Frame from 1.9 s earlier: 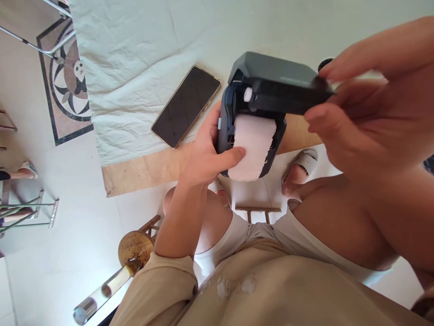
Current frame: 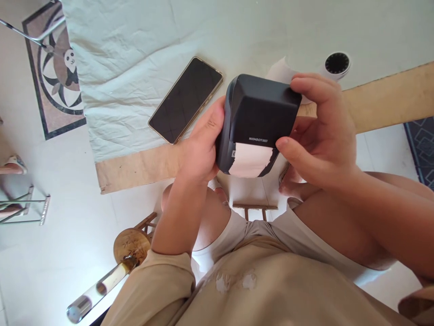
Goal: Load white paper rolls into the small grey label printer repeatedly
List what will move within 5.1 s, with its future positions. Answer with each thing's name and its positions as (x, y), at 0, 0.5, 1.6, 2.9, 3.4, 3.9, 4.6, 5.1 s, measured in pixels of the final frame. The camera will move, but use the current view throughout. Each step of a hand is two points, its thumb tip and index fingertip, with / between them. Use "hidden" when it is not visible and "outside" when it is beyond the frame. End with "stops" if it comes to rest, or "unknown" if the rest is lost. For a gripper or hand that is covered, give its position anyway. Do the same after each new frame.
small grey label printer: (256, 123) (262, 114) (259, 110) (260, 111) stops
white paper roll with small core: (251, 158) (260, 125) hidden (422, 40) stops
white paper roll with wide black core: (332, 68) (332, 68) (332, 68) (351, 85) (352, 79) (300, 117) (260, 131) (265, 135)
left hand: (220, 97)/(244, 109) (241, 106)/(250, 99) (236, 98)/(252, 95) (237, 100)/(250, 99) (239, 98)/(251, 98) (243, 99)/(254, 99) (238, 112)/(251, 104) (267, 152)/(238, 82)
right hand: (273, 144)/(285, 86) (338, 101)/(343, 103) unknown

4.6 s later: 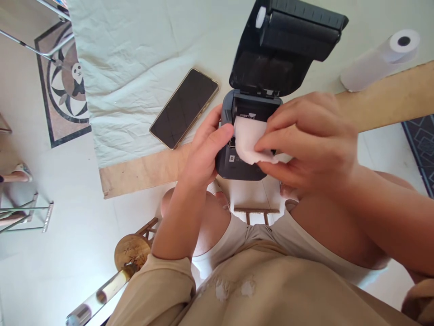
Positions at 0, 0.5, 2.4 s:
white paper roll with wide black core: (252, 136) (257, 139) (255, 156)
left hand: (231, 119)/(244, 110) (259, 155)/(232, 91) unknown

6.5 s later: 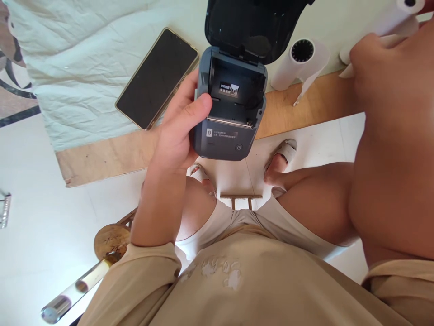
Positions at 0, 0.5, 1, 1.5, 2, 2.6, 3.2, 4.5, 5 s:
small grey label printer: (232, 93) (235, 93) (232, 88) (232, 88) (230, 95) (235, 109) (233, 108) (236, 94) (233, 99)
white paper roll with small core: hidden hidden (261, 88) (228, 106) (230, 117) (226, 149) (226, 144) (237, 108) (271, 96)
left hand: (209, 82)/(229, 73) (214, 89)/(234, 66) (207, 88)/(222, 79) (196, 101)/(218, 68) (223, 133)/(211, 63) (211, 109)/(223, 79) (215, 106)/(226, 83) (209, 88)/(228, 69) (213, 92)/(230, 79)

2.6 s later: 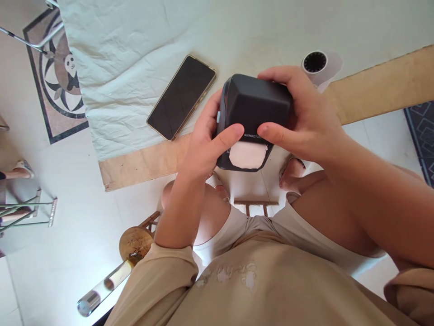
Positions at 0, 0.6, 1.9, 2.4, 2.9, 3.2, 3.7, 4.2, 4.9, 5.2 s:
small grey label printer: (252, 118) (251, 116) (254, 104) (251, 109) (253, 107) (252, 106) (256, 105) (253, 106) (252, 107) (251, 110)
white paper roll with small core: (248, 154) (247, 150) (259, 118) (292, 107) (428, 21) (398, 31) stops
white paper roll with wide black core: (312, 66) (312, 66) (312, 66) (312, 66) (312, 66) (312, 66) (308, 76) (348, 73) (348, 72) (280, 99)
left hand: (232, 119)/(241, 92) (236, 117)/(244, 95) (231, 102)/(246, 83) (235, 106)/(248, 92) (228, 102)/(245, 88) (230, 104)/(245, 86) (232, 103)/(244, 86) (228, 106)/(244, 86) stops
right hand: (254, 128)/(256, 80) (250, 131)/(252, 82) (280, 85)/(282, 86) (286, 120)/(284, 81) (367, 59)/(391, 2) (367, 55)/outside (295, 95)/(291, 58) (323, 73)/(333, 45) (326, 70)/(332, 43) (274, 117)/(283, 58)

